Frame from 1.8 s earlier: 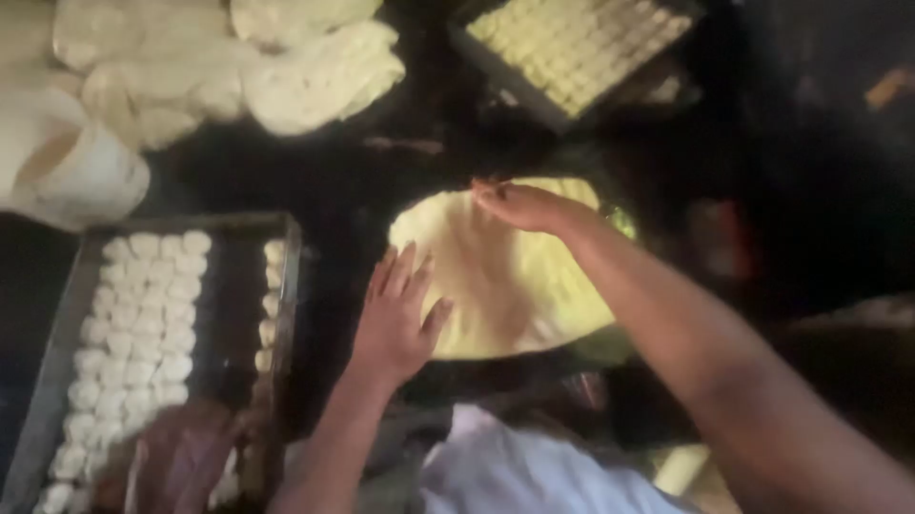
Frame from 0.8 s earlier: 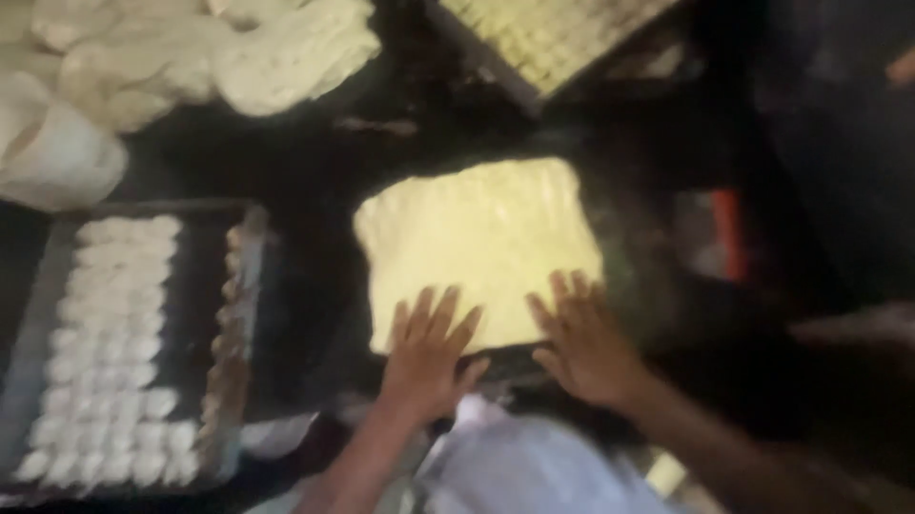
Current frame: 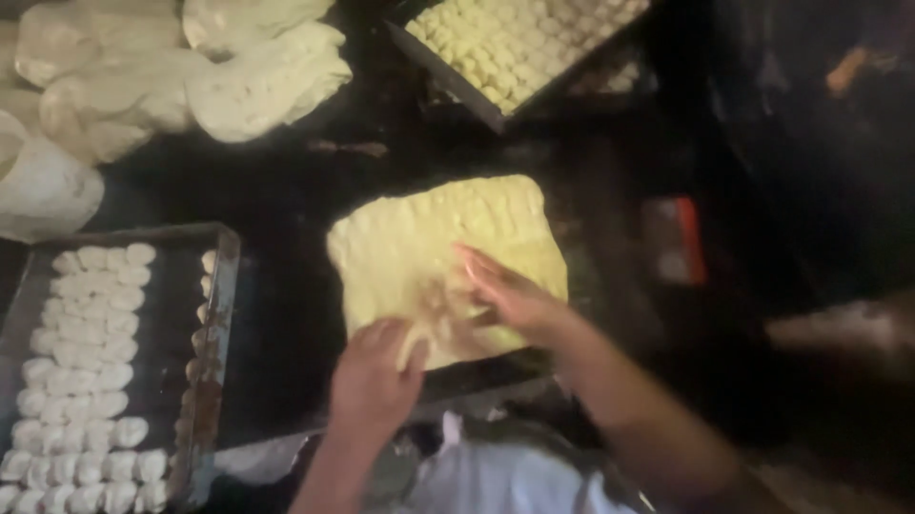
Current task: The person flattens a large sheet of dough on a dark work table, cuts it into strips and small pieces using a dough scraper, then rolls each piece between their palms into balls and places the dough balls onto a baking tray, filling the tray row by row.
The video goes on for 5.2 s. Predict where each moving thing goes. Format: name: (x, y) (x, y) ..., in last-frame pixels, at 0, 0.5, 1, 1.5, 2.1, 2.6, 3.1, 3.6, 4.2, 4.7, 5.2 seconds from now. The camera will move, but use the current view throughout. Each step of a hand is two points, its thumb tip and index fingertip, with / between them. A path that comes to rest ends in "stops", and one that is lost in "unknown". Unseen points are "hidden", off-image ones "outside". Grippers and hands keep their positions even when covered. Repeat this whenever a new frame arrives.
dough scraper with orange handle: (673, 240) (673, 240) (615, 233) (254, 190) (340, 236) (340, 301) (326, 245) (343, 201) (342, 285) (327, 187) (377, 228)
large yellow dough sheet: (448, 271) (420, 258) stops
left hand: (422, 344)/(408, 323) (438, 375)/(413, 365) (289, 440)/(267, 406) (238, 482)/(223, 449) (203, 476)/(193, 449) (215, 460)/(212, 434) (232, 452)/(224, 423) (216, 448)/(208, 421) (256, 429)/(255, 403) (324, 386)/(314, 362) (350, 377)/(333, 348)
right hand: (470, 258)/(454, 247) (622, 269)/(651, 210) (635, 265)/(640, 220) (349, 188)/(338, 108) (399, 219)/(389, 170) (419, 283)/(408, 227) (416, 237)/(400, 172) (405, 197)/(386, 151) (421, 285)/(414, 231) (410, 190)/(403, 119) (423, 209)/(422, 163)

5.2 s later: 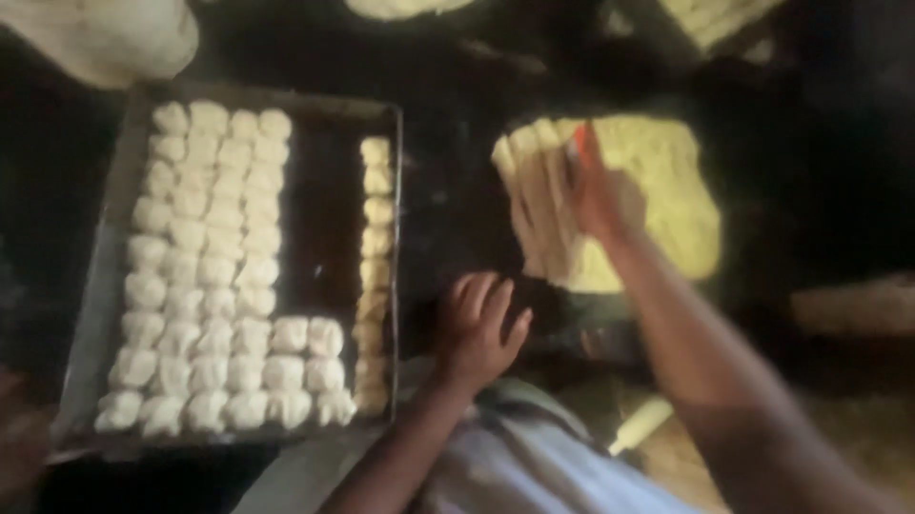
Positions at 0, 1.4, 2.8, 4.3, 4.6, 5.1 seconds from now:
dough scraper with orange handle: (578, 160) (603, 177) (634, 174) (657, 191) (675, 220) (658, 98)
right hand: (573, 153)/(584, 104) (607, 185)/(606, 134) (638, 176)/(643, 130) (680, 193)/(682, 150) (686, 241)/(696, 194) (672, 120)/(676, 70)

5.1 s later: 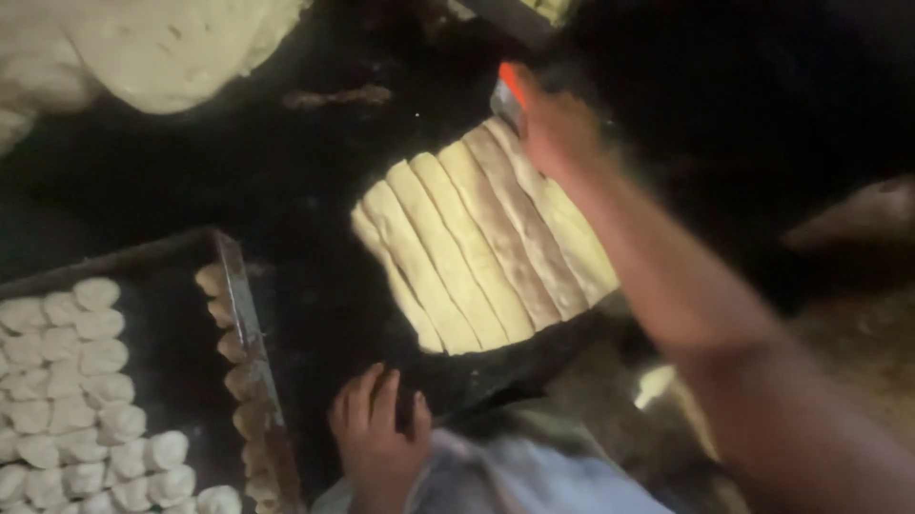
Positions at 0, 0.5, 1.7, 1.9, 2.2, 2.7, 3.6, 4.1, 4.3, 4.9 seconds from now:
dough scraper with orange handle: (509, 97) (598, 248) (596, 188) (619, 252) (647, 116) (612, 146) (540, 164) (470, 206) stops
long wide dough strip: hidden hidden (569, 210) (569, 210) (569, 210) (569, 210) (569, 210) (567, 208) (616, 302) (547, 327)
left hand: (418, 397)/(395, 374) (405, 412)/(386, 387) (417, 399)/(401, 376) (415, 396)/(398, 376) (414, 400)/(397, 377) (419, 392)/(400, 372) (425, 396)/(406, 374) (550, 348)/(532, 319) (617, 330)/(625, 269) (481, 419)/(476, 422)
right hand: (533, 117)/(516, 61) (609, 241)/(582, 198) (606, 183)/(600, 144) (631, 254)/(632, 202) (661, 129)/(666, 68) (616, 156)/(609, 137) (584, 133)/(558, 115) (596, 197)/(585, 177) (717, 328)/(694, 305) (703, 283)/(687, 271)

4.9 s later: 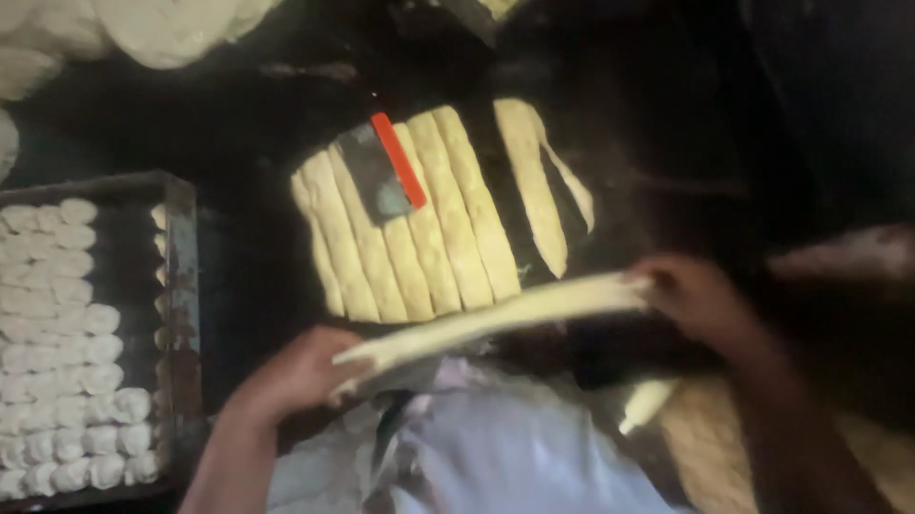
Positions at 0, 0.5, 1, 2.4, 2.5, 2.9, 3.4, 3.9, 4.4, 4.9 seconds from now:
dough scraper with orange handle: (382, 168) (382, 168) (382, 168) (382, 168) (382, 168) (382, 168) (382, 168) (381, 158) (379, 353) (473, 326)
long wide dough strip: (493, 317) (528, 324) (536, 314) (535, 306) (530, 306) (500, 314) (465, 310) stops
left hand: (378, 378)/(379, 381) (420, 359)/(422, 349) (440, 350)/(452, 334) (443, 343)/(426, 324) (435, 335)/(418, 318) (391, 340)/(382, 327) (347, 325)/(337, 306) (359, 330)/(354, 326) (371, 322)/(369, 319) (354, 337)/(342, 326)
right hand: (644, 294)/(632, 281) (680, 288)/(683, 235) (654, 324)/(636, 273) (500, 349)/(491, 315) (477, 366)/(457, 330) (440, 368)/(414, 327) (409, 319)/(397, 302) (404, 141)/(410, 100) (410, 306)/(428, 284) (504, 298)/(511, 266)

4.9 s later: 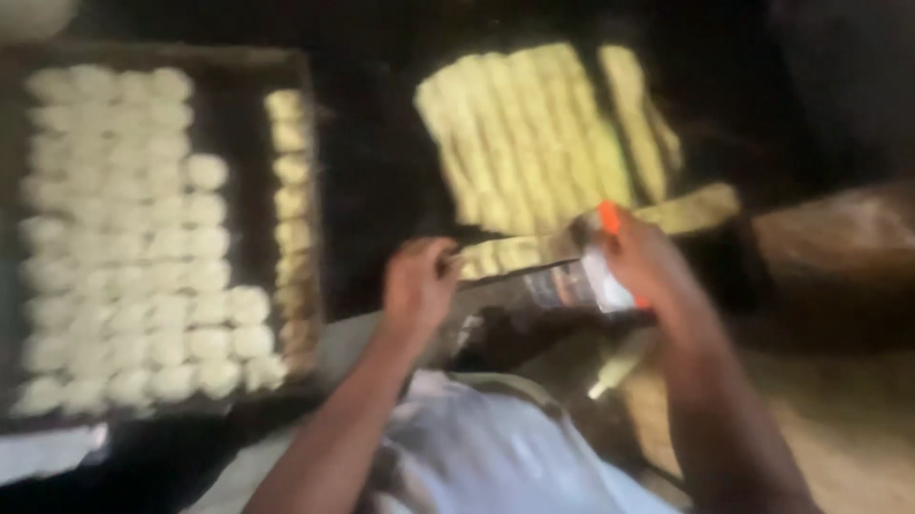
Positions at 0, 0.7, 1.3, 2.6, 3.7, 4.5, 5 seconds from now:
dough scraper with orange handle: (608, 260) (736, 238) (784, 124) (559, 138) stops
thin dough strip: (446, 157) (446, 157) (446, 157) (446, 157) (429, 189) (423, 169) (423, 169)
small dough piece: (479, 260) (479, 260) (479, 260) (392, 278) (419, 348) (501, 262) (509, 253)
left hand: (459, 270)/(448, 257) (444, 287)/(436, 276) (446, 291)/(425, 272) (393, 285)/(388, 266) (413, 234)/(406, 214) (476, 248)/(487, 246) (505, 279)/(491, 286)
right hand: (610, 244)/(614, 216) (725, 229)/(735, 216) (754, 125)/(762, 112) (453, 295)/(445, 274) (451, 351)/(433, 343) (510, 286)/(507, 255) (512, 255)/(499, 240)

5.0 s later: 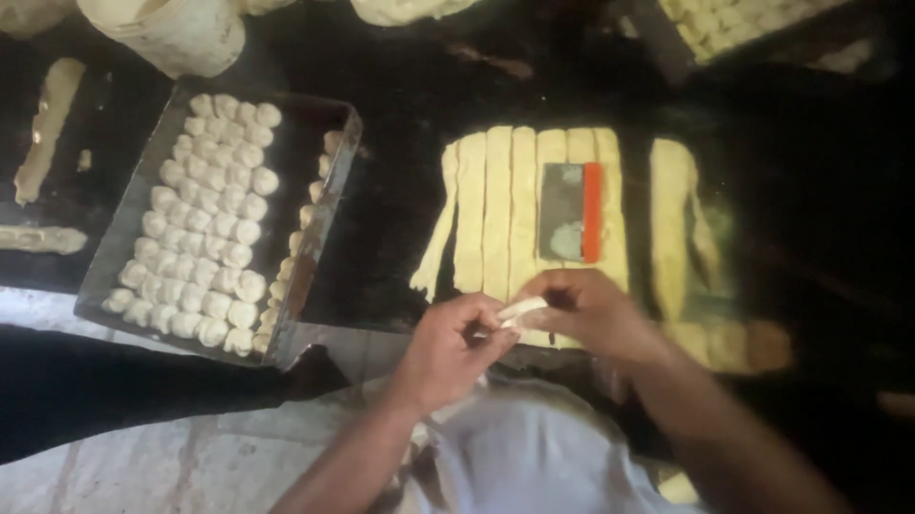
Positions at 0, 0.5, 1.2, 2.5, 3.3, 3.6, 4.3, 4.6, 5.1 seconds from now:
small dough piece: (520, 311) (457, 308) (292, 333) (274, 261) (254, 263) stops
small dough piece: (535, 325) (535, 325) (535, 325) (535, 325) (449, 298) (451, 306) (484, 305) (459, 300) (456, 315)
left hand: (514, 335)/(500, 337) (467, 318)/(483, 305) (317, 337)/(306, 289) (307, 271)/(315, 233) (455, 302)/(463, 295) (441, 310)/(443, 282) (483, 316)/(474, 273) (455, 313)/(464, 285) (430, 312)/(435, 278)
right hand: (533, 314)/(524, 296) (486, 347)/(490, 321) (372, 313)/(365, 300) (570, 327)/(573, 324) (466, 335)/(458, 310) (467, 344)/(460, 334) (497, 303)/(502, 292) (478, 359)/(475, 317) (469, 322)/(455, 311)

